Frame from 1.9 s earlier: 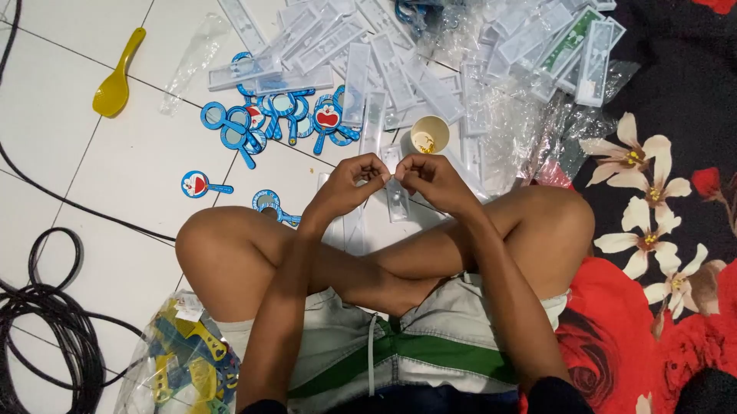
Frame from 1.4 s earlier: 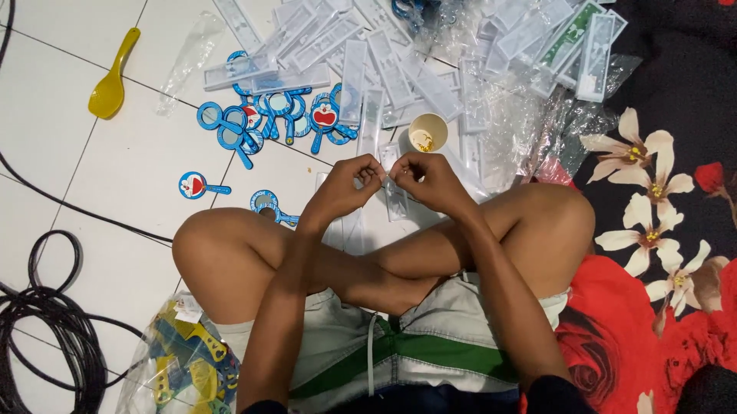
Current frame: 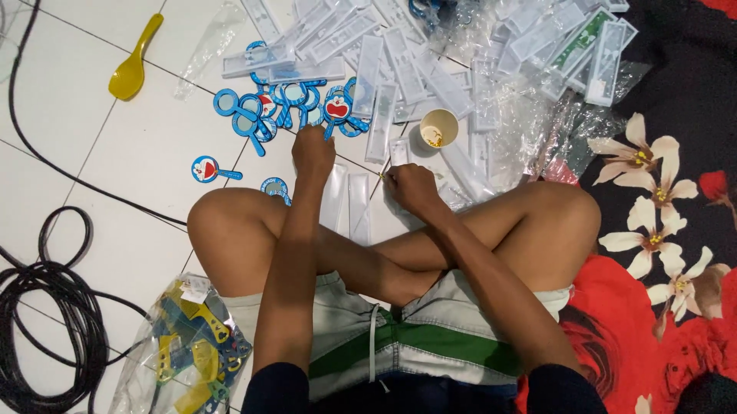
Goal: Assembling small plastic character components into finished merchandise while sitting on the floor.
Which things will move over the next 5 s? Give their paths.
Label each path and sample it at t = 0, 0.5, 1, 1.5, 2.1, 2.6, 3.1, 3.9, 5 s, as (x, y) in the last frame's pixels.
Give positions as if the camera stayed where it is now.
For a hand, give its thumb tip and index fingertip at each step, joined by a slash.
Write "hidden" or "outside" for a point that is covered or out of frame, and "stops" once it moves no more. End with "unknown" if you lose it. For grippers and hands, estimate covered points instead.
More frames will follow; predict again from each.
blue Doraemon toy hand mirror: (336, 110) (336, 107) (366, 130) (411, 164) (410, 171) (409, 168) (410, 167) (380, 161) (339, 129)
left hand: (329, 138)/(323, 136) (319, 129)/(326, 132) (399, 152)/(389, 161) (442, 167)/(448, 160) (445, 176)/(450, 168) (443, 169)/(453, 164) (443, 169)/(452, 170) (337, 108)/(372, 122) (324, 100)/(353, 102)
right hand: (390, 179)/(389, 179) (404, 153)/(406, 159) (444, 150)/(423, 229) (444, 170)/(403, 193) (444, 178)/(426, 195) (451, 166)/(430, 237) (459, 173)/(440, 253) (400, 167)/(395, 165) (431, 191)/(429, 168)

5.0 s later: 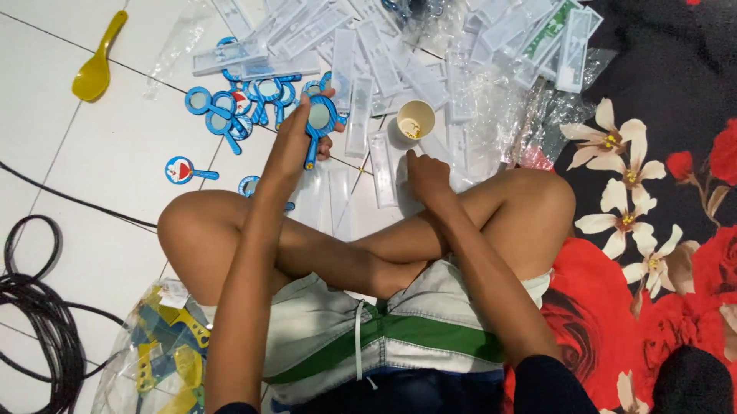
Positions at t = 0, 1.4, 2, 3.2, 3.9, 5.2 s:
blue Doraemon toy hand mirror: (319, 121) (355, 156) (357, 155) (356, 159) (359, 176) (361, 149)
crumpled white tissue: (416, 152) (358, 158) (363, 149) (366, 145) (363, 159) (380, 160)
left hand: (302, 91)/(333, 93) (342, 128)/(365, 126) (346, 126)/(373, 125) (342, 122)/(378, 131) (344, 124)/(388, 158) (353, 128)/(372, 112)
right hand: (415, 183)/(412, 160) (358, 165)/(360, 158) (371, 146)/(366, 140) (370, 148)/(370, 141) (363, 153)/(364, 150) (370, 155)/(368, 144)

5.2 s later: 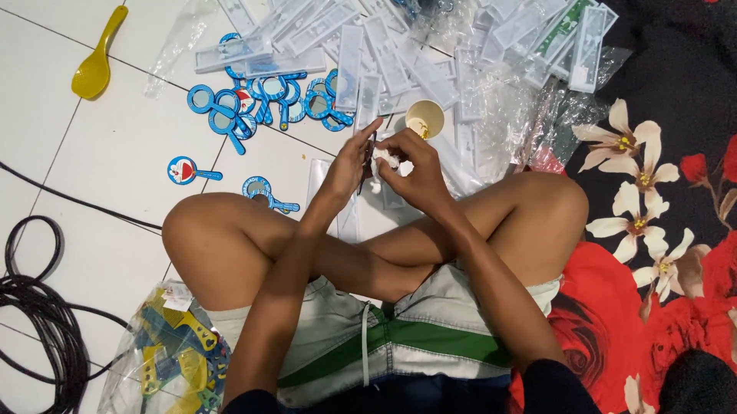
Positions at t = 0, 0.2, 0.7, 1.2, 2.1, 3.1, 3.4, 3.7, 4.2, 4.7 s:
crumpled white tissue: (389, 164) (390, 158) (384, 167) (385, 163) (386, 160) (401, 151) (393, 145) (389, 148) (395, 154) (383, 159)
left hand: (362, 130)/(381, 114) (370, 138)/(380, 116) (363, 138)/(366, 124) (366, 136)/(368, 123) (372, 141)/(376, 129) (393, 159)/(390, 124) (360, 125)/(388, 120) (365, 127)/(395, 125) (372, 132)/(398, 132) (353, 128)/(380, 114)
right hand: (379, 159)/(377, 148) (387, 153)/(385, 141) (380, 161)/(380, 154) (386, 153)/(388, 146) (379, 156)/(383, 147) (399, 137)/(401, 130) (395, 143)/(396, 131) (386, 148)/(391, 138) (388, 148)/(391, 142) (382, 158)/(379, 152)

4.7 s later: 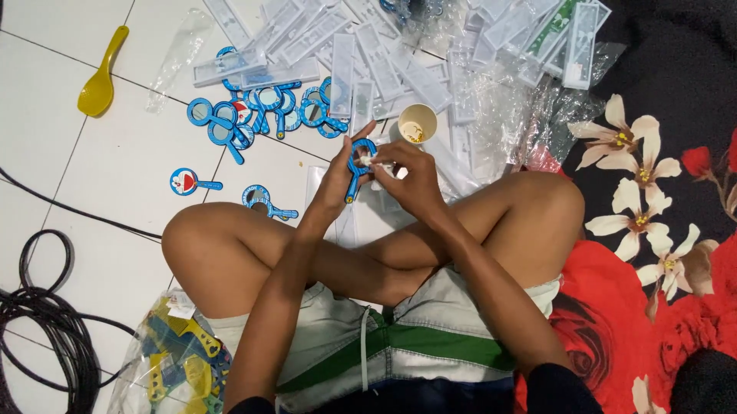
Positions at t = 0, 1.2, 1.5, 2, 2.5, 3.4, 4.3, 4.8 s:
crumpled white tissue: (374, 164) (378, 171) (391, 158) (379, 171) (372, 185) (367, 192) (359, 200) (379, 170)
left hand: (344, 135)/(371, 120) (354, 141)/(383, 143) (366, 146)/(392, 152) (339, 131)/(375, 126) (337, 135)/(370, 128) (334, 136)/(367, 129) (338, 133)/(368, 126) (341, 134)/(372, 125)
right hand: (373, 164)/(370, 158) (365, 161)/(364, 154) (382, 153)/(383, 147) (368, 169)/(369, 163) (354, 182)/(347, 176) (348, 192)/(343, 187) (346, 202)/(344, 199) (366, 168)/(364, 164)

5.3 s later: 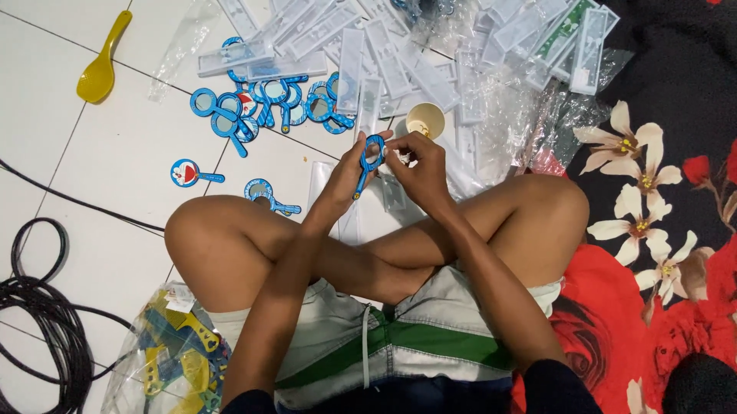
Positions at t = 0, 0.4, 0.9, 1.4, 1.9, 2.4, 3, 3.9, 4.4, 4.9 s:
blue Doraemon toy hand mirror: (371, 156) (377, 169) (375, 171) (372, 159) (364, 156) (366, 157) (365, 155) stops
crumpled white tissue: (401, 158) (390, 169) (387, 169) (389, 178) (371, 192) (379, 183) (381, 175) (376, 184) (380, 175) (366, 196)
left hand: (362, 130)/(390, 131) (381, 139)/(397, 151) (374, 134)/(394, 156) (367, 134)/(391, 131) (353, 128)/(384, 130) (355, 132)/(385, 130) (353, 131)/(382, 129) stops
right hand: (387, 151)/(387, 149) (381, 153)/(379, 149) (379, 157)/(379, 155) (367, 176)/(367, 174) (355, 190)/(353, 185) (362, 178)/(363, 175) (364, 173)/(363, 170) (360, 181)/(358, 178) (363, 172)/(363, 169) (349, 196)/(348, 194)

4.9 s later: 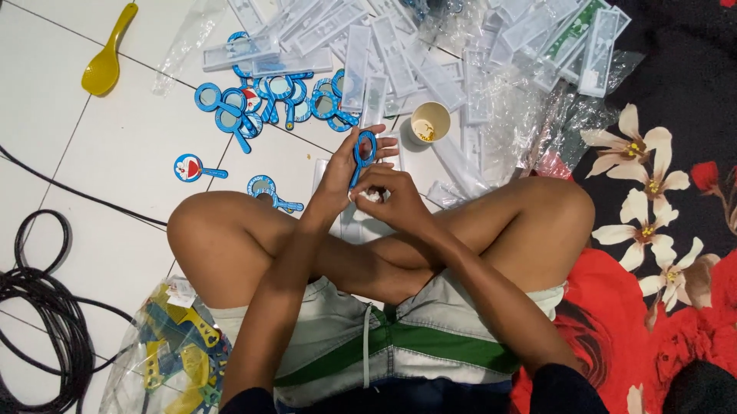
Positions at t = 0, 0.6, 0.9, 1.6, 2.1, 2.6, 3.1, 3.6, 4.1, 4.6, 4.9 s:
blue Doraemon toy hand mirror: (364, 152) (354, 148) (368, 149) (369, 152) (375, 154) (365, 148) (359, 145) (376, 156) (377, 156) (374, 157) (380, 165)
crumpled white tissue: (368, 195) (380, 191) (382, 191) (384, 178) (391, 167) (382, 186) (373, 197) (387, 165) (391, 175) (393, 173) (393, 156)
left hand: (353, 126)/(383, 127) (373, 130)/(357, 124) (368, 132)/(362, 115) (352, 125)/(389, 125) (360, 131)/(389, 123) (349, 129)/(380, 118) (338, 124)/(375, 114) (362, 132)/(392, 126) (364, 133)/(392, 130) (363, 126)/(397, 130) (378, 136)/(403, 147)
right hand: (351, 195)/(351, 193) (368, 181)/(365, 177) (370, 179)/(368, 174) (370, 173)/(371, 170) (377, 162)/(380, 161) (363, 183)/(365, 179) (357, 196)/(358, 192) (383, 151)/(382, 149) (369, 167)/(367, 165) (373, 169)/(372, 165) (389, 146)/(385, 146)

